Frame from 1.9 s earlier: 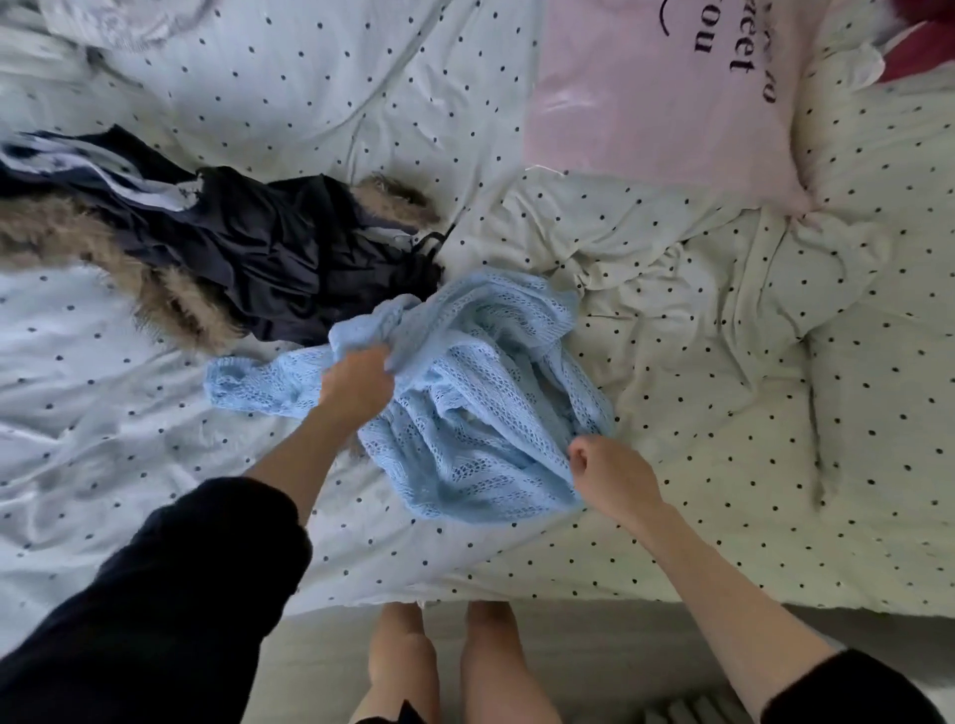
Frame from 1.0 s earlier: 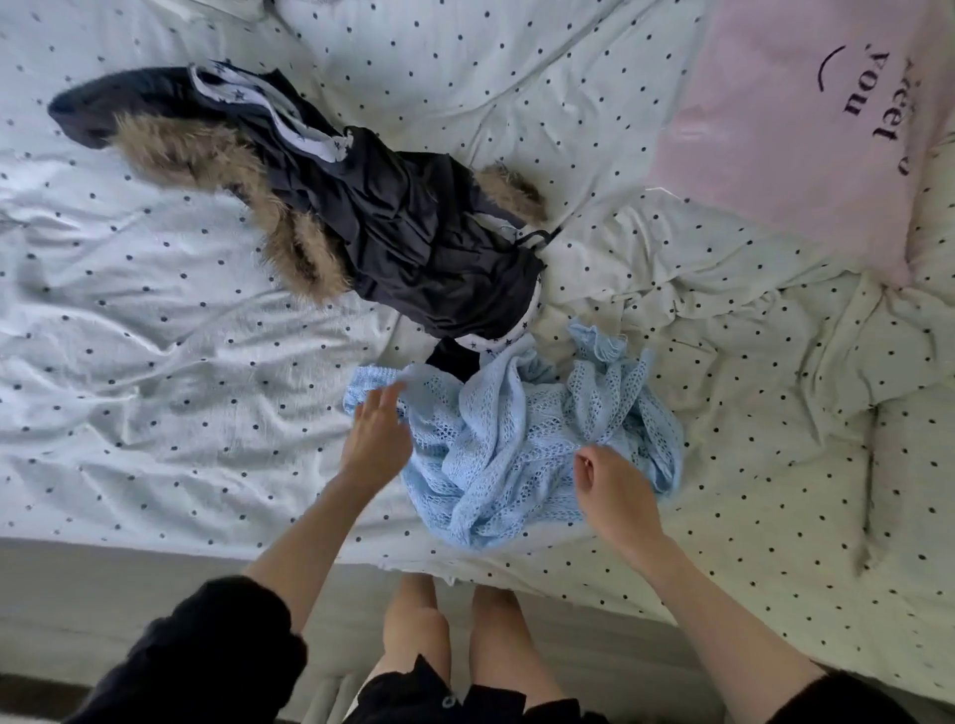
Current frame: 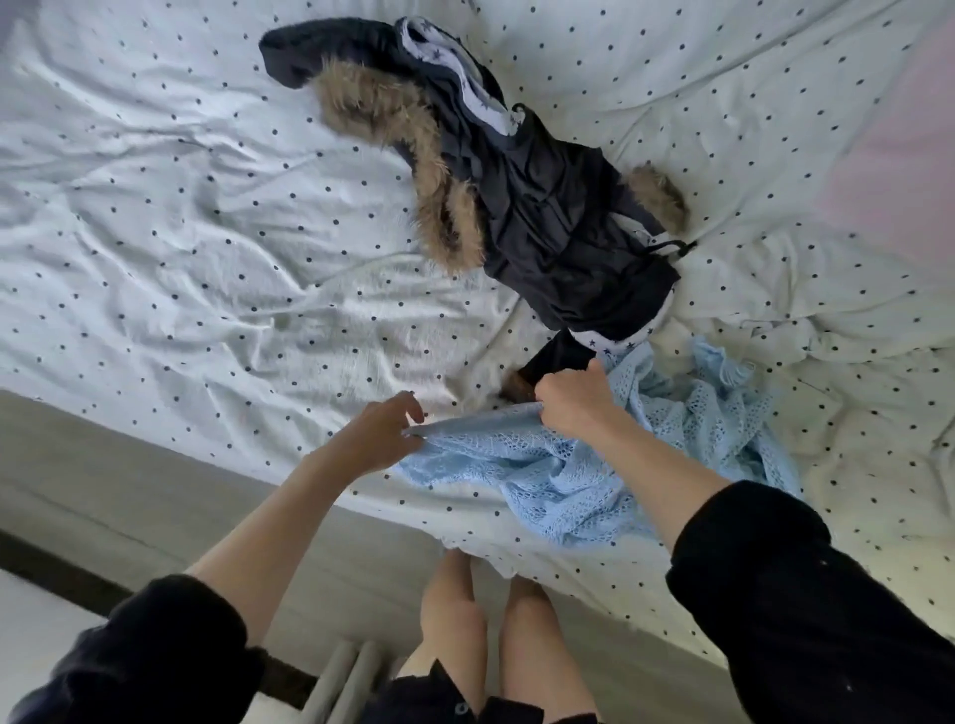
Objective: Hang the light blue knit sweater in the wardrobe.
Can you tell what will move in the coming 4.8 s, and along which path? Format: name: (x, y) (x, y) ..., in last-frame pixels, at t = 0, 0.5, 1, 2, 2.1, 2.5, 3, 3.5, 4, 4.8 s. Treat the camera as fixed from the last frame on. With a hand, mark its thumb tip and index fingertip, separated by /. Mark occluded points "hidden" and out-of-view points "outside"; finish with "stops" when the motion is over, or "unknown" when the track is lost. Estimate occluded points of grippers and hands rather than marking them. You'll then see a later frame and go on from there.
light blue knit sweater: (612, 455) (542, 364) hidden hidden hidden outside outside outside outside outside
left hand: (426, 436)/(422, 419) (174, 218)/(174, 204) unknown
right hand: (550, 399)/(550, 405) (534, 178)/(557, 185) unknown

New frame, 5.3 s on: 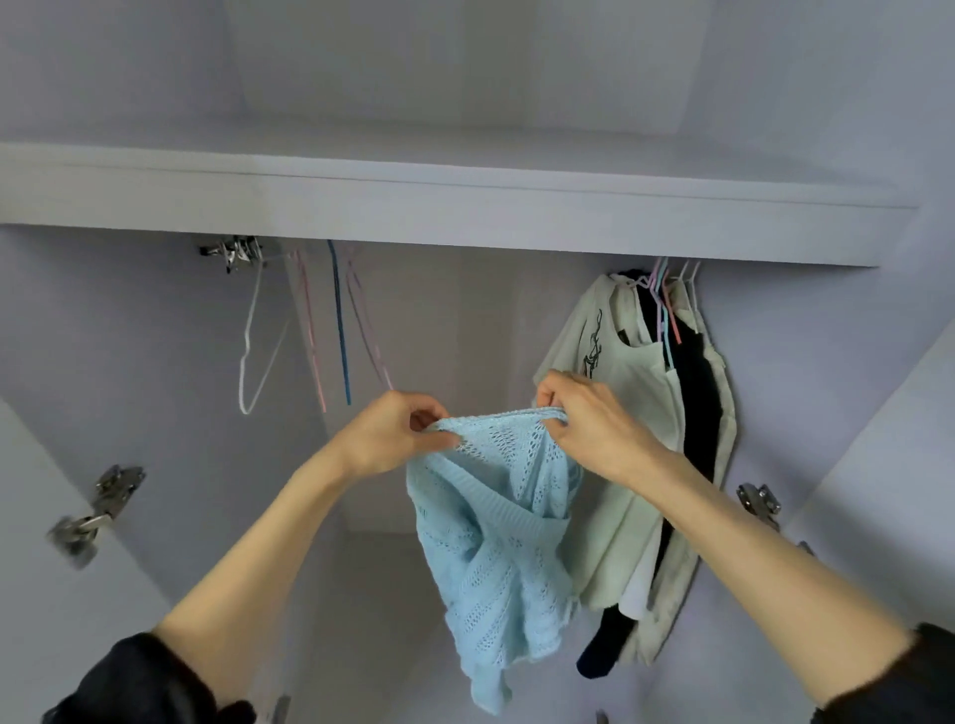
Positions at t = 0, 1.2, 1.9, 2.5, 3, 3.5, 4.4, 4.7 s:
light blue knit sweater: (495, 545) (243, 552) (325, 545) (345, 545) (249, 572) (290, 565) (365, 596) (358, 593)
light pink hanger: (366, 321) (366, 321) (366, 321) (366, 321) (364, 331) (404, 314) (468, 452) (449, 418)
left hand: (461, 438)/(451, 436) (186, 384)/(192, 375) (182, 475)/(195, 468) (230, 444)/(240, 436) (241, 428)/(249, 424) (265, 430)/(259, 438) (338, 451)/(335, 459) (358, 447)/(346, 455)
right hand: (547, 415)/(535, 405) (286, 475)/(308, 476) (466, 438)/(455, 441) (447, 429)/(432, 431) (387, 370)/(379, 368) (422, 361)/(431, 379) (524, 442)/(528, 465) (491, 430)/(510, 471)

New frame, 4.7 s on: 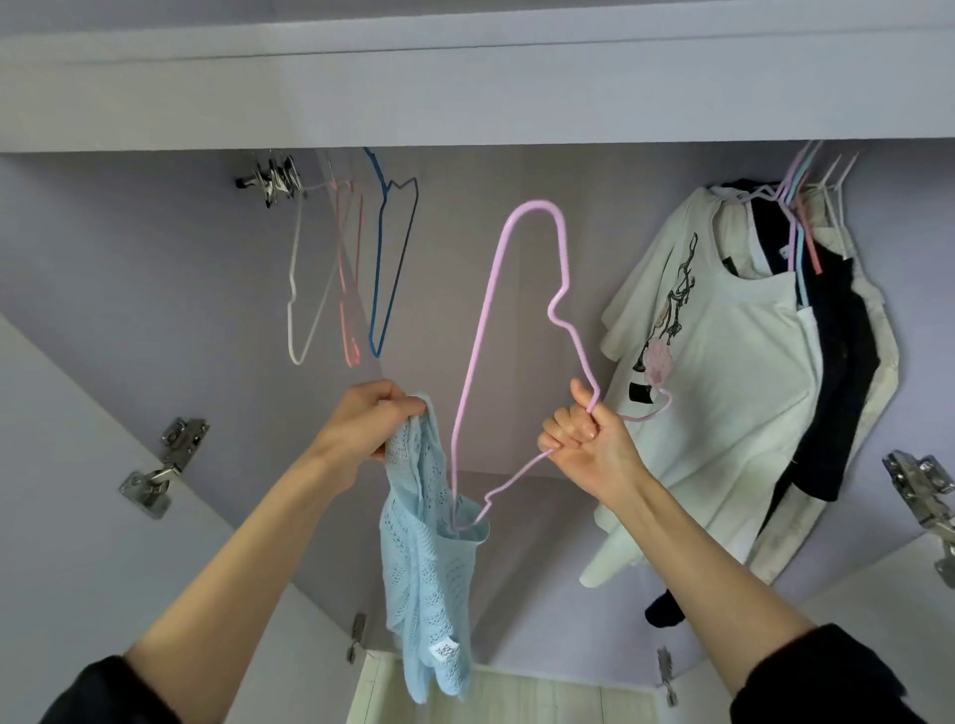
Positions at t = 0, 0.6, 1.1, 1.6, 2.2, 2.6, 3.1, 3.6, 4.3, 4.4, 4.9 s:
light blue knit sweater: (430, 567) (452, 542) (456, 576) (464, 558) (436, 528) (449, 529) (506, 535) (561, 552) (642, 488) (649, 460) (671, 411)
light pink hanger: (522, 373) (479, 455) (488, 460) (485, 436) (453, 413) (448, 406) (498, 406) (594, 427) (673, 332) (684, 310) (726, 257)
left hand: (421, 407)/(409, 417) (321, 379)/(303, 391) (397, 424)/(387, 447) (363, 419)/(371, 416) (342, 410)/(352, 408) (340, 407)/(348, 405) (370, 433)/(375, 442) (452, 424)/(463, 427) (540, 251)/(625, 158) (518, 237)/(614, 123) (512, 234)/(618, 118)
right hand: (570, 385)/(596, 435) (521, 419)/(536, 450) (460, 391)/(487, 446) (496, 383)/(489, 392) (551, 382)/(544, 379) (547, 393)/(552, 405) (601, 392)/(600, 397) (610, 408)/(603, 423) (664, 332)/(648, 299) (672, 304)/(662, 270) (725, 210)/(716, 197)

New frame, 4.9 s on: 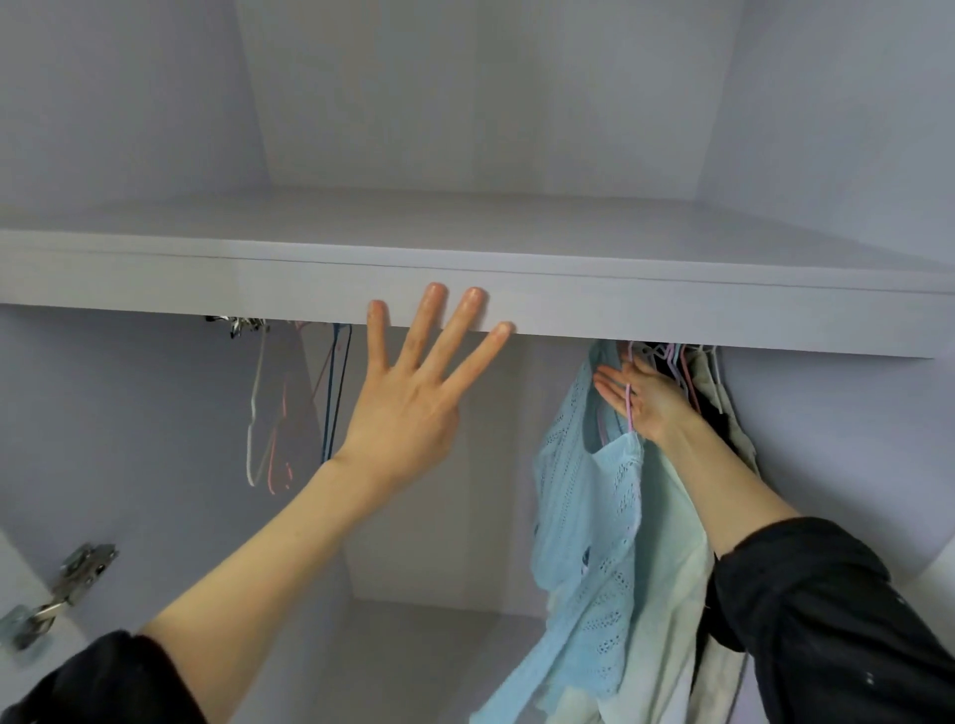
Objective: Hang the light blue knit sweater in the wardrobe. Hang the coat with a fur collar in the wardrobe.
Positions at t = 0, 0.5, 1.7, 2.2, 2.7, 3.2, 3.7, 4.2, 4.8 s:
light blue knit sweater: (586, 545) (613, 537) outside stops
right hand: (616, 365)/(613, 353) (649, 383)/(641, 382) unknown

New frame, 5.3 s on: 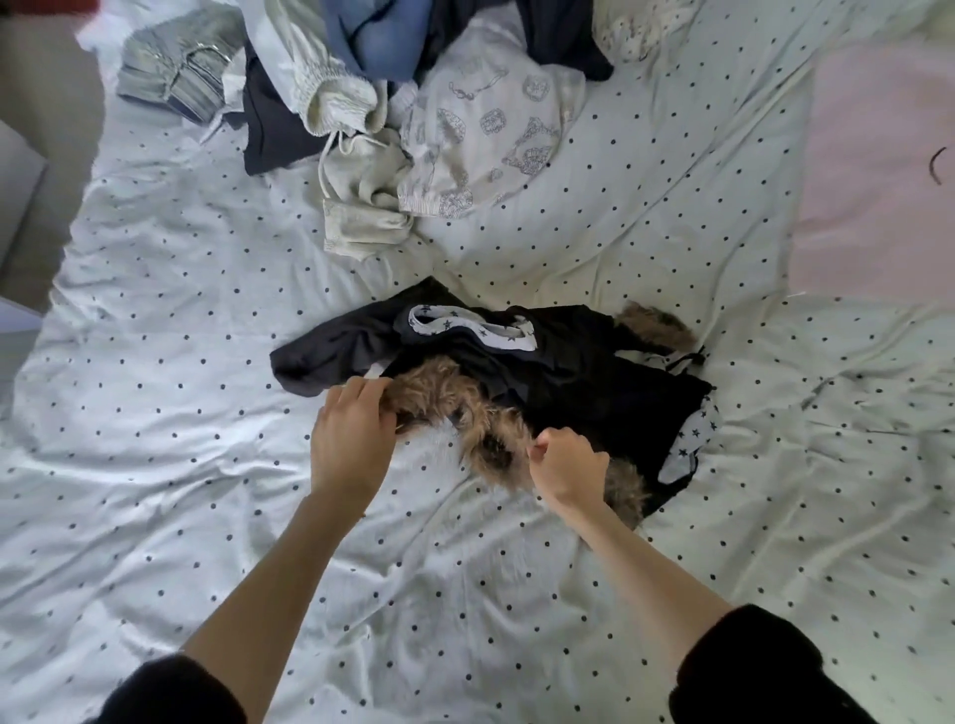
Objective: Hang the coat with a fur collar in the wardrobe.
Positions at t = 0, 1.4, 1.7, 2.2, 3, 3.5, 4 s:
black coat with fur collar: (455, 411) hidden hidden hidden hidden outside outside

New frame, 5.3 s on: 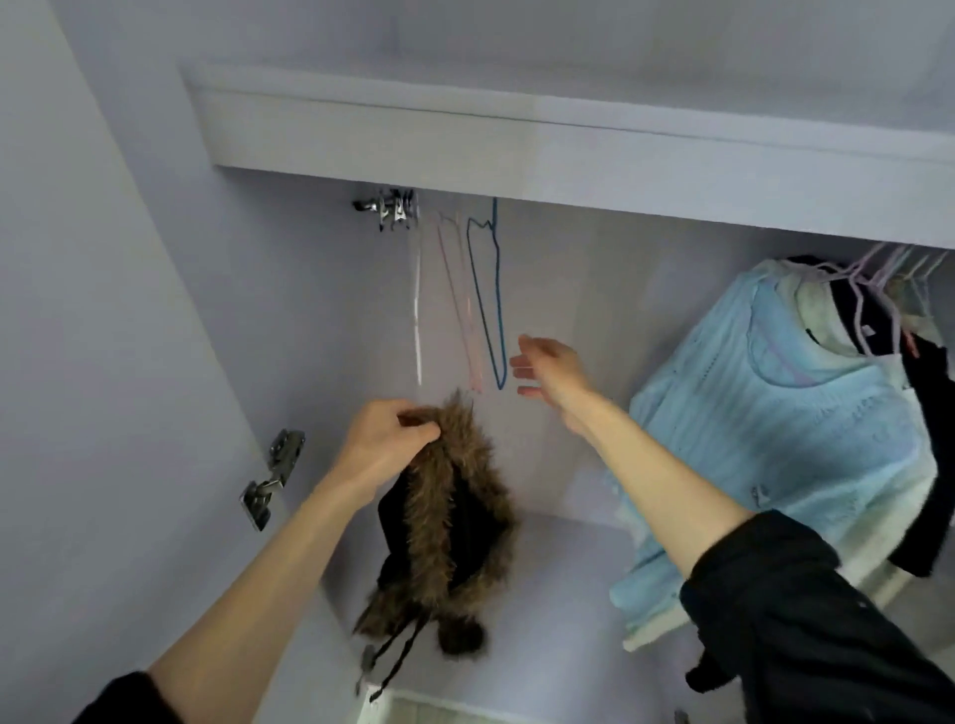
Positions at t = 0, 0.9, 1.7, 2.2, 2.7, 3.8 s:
black coat with fur collar: (443, 522) (464, 536) (483, 551) (517, 523) (516, 525) (532, 497)
blue wire hanger: (488, 294) (583, 342) (620, 497) (593, 494) (605, 492) (565, 426)
left hand: (436, 426)/(440, 424) (420, 432)/(434, 426) (462, 420)/(463, 423) (535, 421)/(532, 419) (522, 431)/(530, 436) (484, 386)/(508, 377)
right hand: (517, 341)/(512, 350) (581, 359)/(611, 410) (646, 453)/(672, 491) (595, 402)/(589, 449) (628, 424)/(587, 437) (688, 442)/(690, 436)

